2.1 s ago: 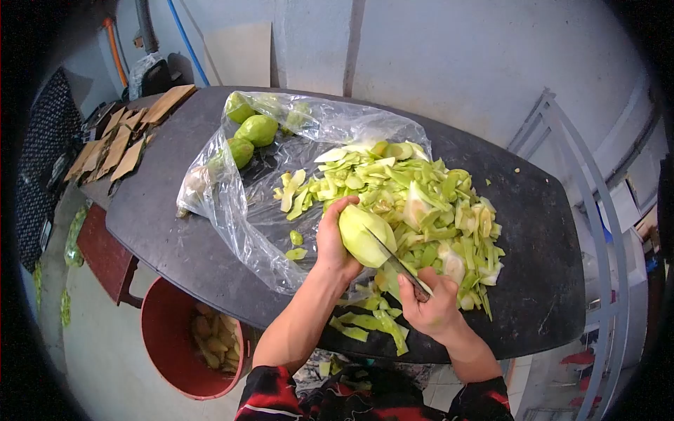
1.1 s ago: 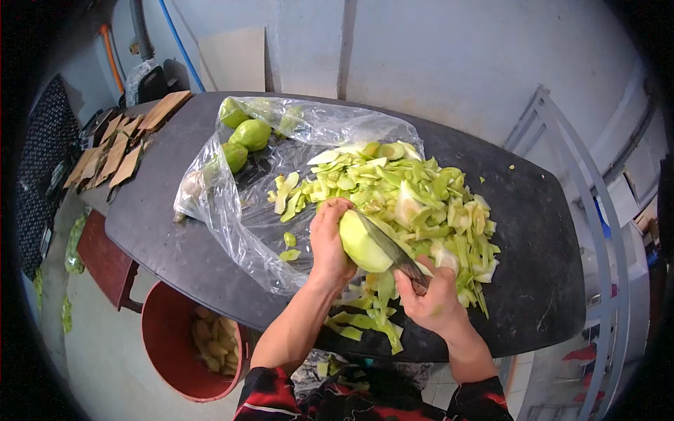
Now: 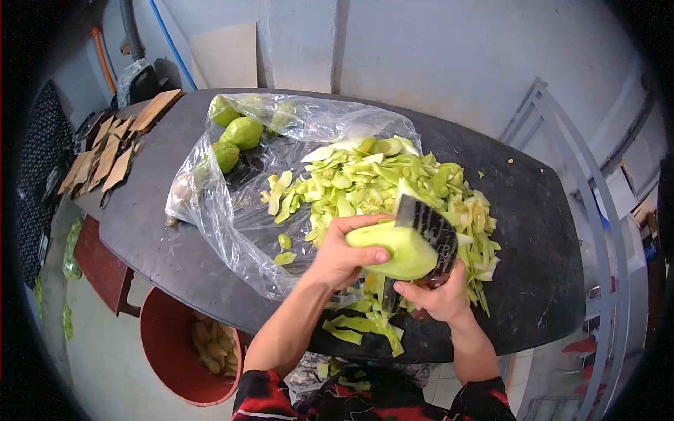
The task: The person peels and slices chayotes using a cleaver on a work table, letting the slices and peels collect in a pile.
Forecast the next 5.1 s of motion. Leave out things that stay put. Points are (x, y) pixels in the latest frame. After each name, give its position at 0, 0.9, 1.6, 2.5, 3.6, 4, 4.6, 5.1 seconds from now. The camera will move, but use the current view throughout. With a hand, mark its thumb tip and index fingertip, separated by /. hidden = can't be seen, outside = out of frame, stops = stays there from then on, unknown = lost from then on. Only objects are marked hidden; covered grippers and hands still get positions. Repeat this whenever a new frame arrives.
cleaver with wooden handle: (432, 234) (429, 222) (421, 217) (385, 217) (451, 172) (401, 244) (403, 251) (403, 249)
peeled chayote half: (392, 253) (405, 250) (410, 248) (406, 243) (336, 202) (349, 209) (347, 219) (360, 228)
peeled chayote half: (402, 225) hidden hidden hidden (385, 184) stops
left hand: (386, 260)/(393, 219) (410, 267)/(405, 227) (410, 266)/(411, 234) (405, 241)/(399, 229) (298, 196)/(324, 184) (315, 203)/(347, 188) (311, 197)/(347, 184) (328, 208)/(358, 195)
right hand: (398, 283)/(408, 260) (403, 282)/(407, 262) (405, 285)/(408, 262) (382, 283)/(389, 266) (452, 177)/(457, 184) (414, 258)/(418, 268) stops

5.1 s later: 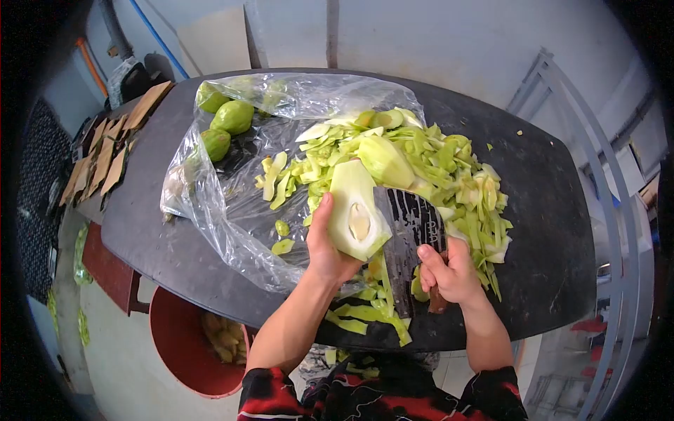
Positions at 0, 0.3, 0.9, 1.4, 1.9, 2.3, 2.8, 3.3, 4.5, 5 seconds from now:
cleaver with wooden handle: (408, 234) (413, 233) (441, 210) (318, 276) (324, 268) (320, 250) (321, 235) (359, 204) (369, 207) (369, 205)
peeled chayote half: (357, 213) (376, 223) (337, 213) (275, 209) (278, 210) (301, 211) (310, 199) (315, 199) (300, 196) (299, 197)
left hand: (320, 193)/(354, 176) (347, 203)/(379, 184) (295, 188)/(342, 158) (231, 219)/(243, 174) (234, 222)/(249, 175) (257, 219)/(271, 176) (281, 210)/(282, 161) (315, 206)/(284, 150) (275, 199)/(294, 147) (274, 200)/(290, 148)
right hand: (419, 247)/(421, 258) (418, 247)/(420, 261) (451, 232)/(453, 237) (350, 302)/(350, 290) (349, 289)/(351, 280) (347, 279)/(349, 266) (350, 272)/(352, 258) (384, 228)/(389, 219) (384, 212)/(398, 225) (384, 213)/(391, 218)

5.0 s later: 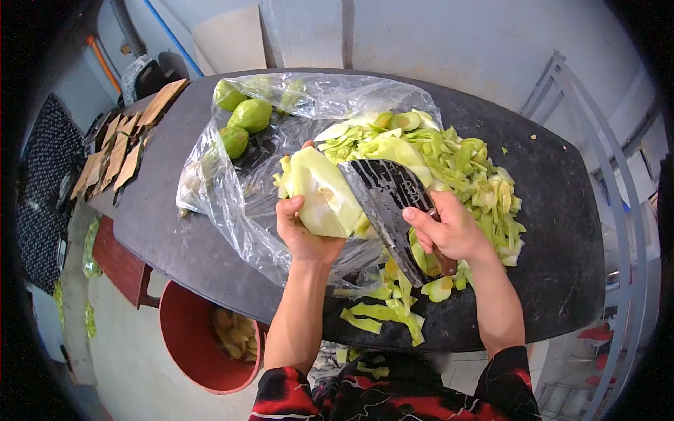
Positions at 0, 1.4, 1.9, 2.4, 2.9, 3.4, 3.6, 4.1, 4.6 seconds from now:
cleaver with wooden handle: (390, 205) (399, 202) (391, 204) (389, 199) (389, 201) (388, 200) (381, 202) (335, 241) (340, 245)
peeled chayote half: (321, 195) (344, 204) (341, 204) (349, 207) (351, 210) (349, 208) (313, 196) (317, 200) (293, 200)
left hand: (297, 197)/(312, 147) (323, 210)/(339, 150) (318, 210)/(328, 156) (323, 205)/(349, 165) (334, 208)/(353, 168) (333, 205)/(342, 162) (291, 193)/(291, 151) (297, 217)/(267, 172) (272, 226)/(244, 178)
right hand: (404, 213)/(410, 218) (406, 210)/(418, 221) (397, 213)/(402, 222) (400, 209)/(407, 222) (402, 209)/(404, 218) (401, 212)/(408, 222) (396, 229)/(408, 229) (375, 282)/(374, 264) (376, 282)/(378, 267)

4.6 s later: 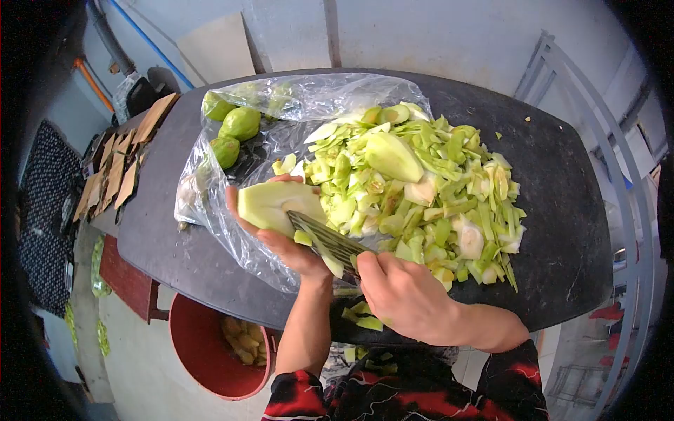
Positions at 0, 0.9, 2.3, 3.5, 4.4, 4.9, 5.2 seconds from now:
cleaver with wooden handle: (331, 246) (369, 188) (370, 188) (368, 178) (380, 205) (375, 203) (373, 201)
peeled chayote half: (278, 206) (337, 208) (343, 210) (356, 205) (317, 205) (333, 211) (336, 212)
left hand: (257, 234)/(231, 188) (289, 200)/(313, 158) (299, 203)/(323, 171) (322, 197)/(333, 166) (277, 192)/(306, 154) (291, 192)/(322, 155) (294, 197)/(337, 173)
right hand: (369, 281)/(370, 266) (381, 237)/(404, 222) (379, 236)/(402, 220) (379, 229)/(395, 201) (398, 214)/(409, 223) (388, 212)/(401, 223) (386, 210)/(398, 222)

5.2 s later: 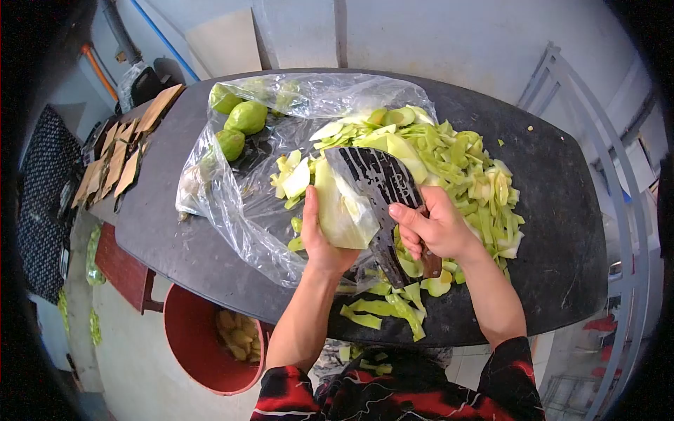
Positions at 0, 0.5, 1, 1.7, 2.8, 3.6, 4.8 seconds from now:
cleaver with wooden handle: (379, 198) (377, 199) (411, 169) (386, 179) (397, 184) (489, 151) (559, 149)
peeled chayote half: (342, 207) (341, 207) (326, 193) (308, 193) (279, 179) (278, 201) hidden
left hand: (302, 190)/(344, 169) (315, 180)/(325, 158) (326, 187)/(309, 153) (353, 197)/(281, 158) (310, 167)/(261, 154) (278, 186)/(303, 169) (190, 250)/(196, 239)
right hand: (392, 208)/(402, 220) (387, 213)/(398, 225) (427, 198)/(432, 197) (411, 217)/(427, 212) (422, 205)/(424, 204) (495, 187)/(515, 187) (579, 146)/(568, 161)

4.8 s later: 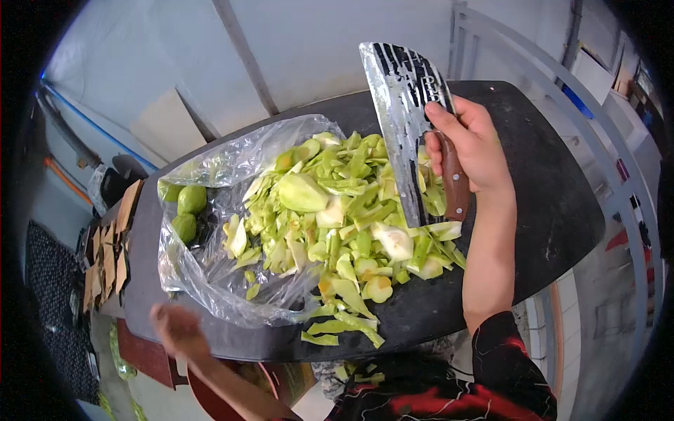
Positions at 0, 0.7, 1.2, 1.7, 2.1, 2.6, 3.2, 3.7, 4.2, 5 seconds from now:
cleaver with wooden handle: (405, 121) (384, 122) (324, 155) (304, 174) (305, 172) (305, 170) (295, 189) (296, 186) (293, 188) (288, 189)
peeled chayote half: (302, 193) (307, 194) (263, 194) (281, 227) (290, 233) (294, 236) (280, 234) (293, 238) (298, 238) (303, 241)
left hand: (167, 316)/(168, 308) (300, 215)/(314, 176) (248, 208)/(269, 173) (253, 214)/(277, 197) (258, 216)/(286, 197) (261, 218)/(291, 199) (246, 217)/(275, 195) (263, 220)/(289, 203) (267, 223)/(298, 208) (266, 225)/(301, 210)
right hand: (428, 103)/(429, 126) (400, 130)/(397, 127) (343, 153)/(353, 163) (315, 172)/(319, 178) (316, 168)/(320, 173) (316, 167)/(321, 175) (308, 185)/(313, 193) (309, 181)/(315, 189) (307, 182)/(315, 192) (303, 188)/(308, 192)

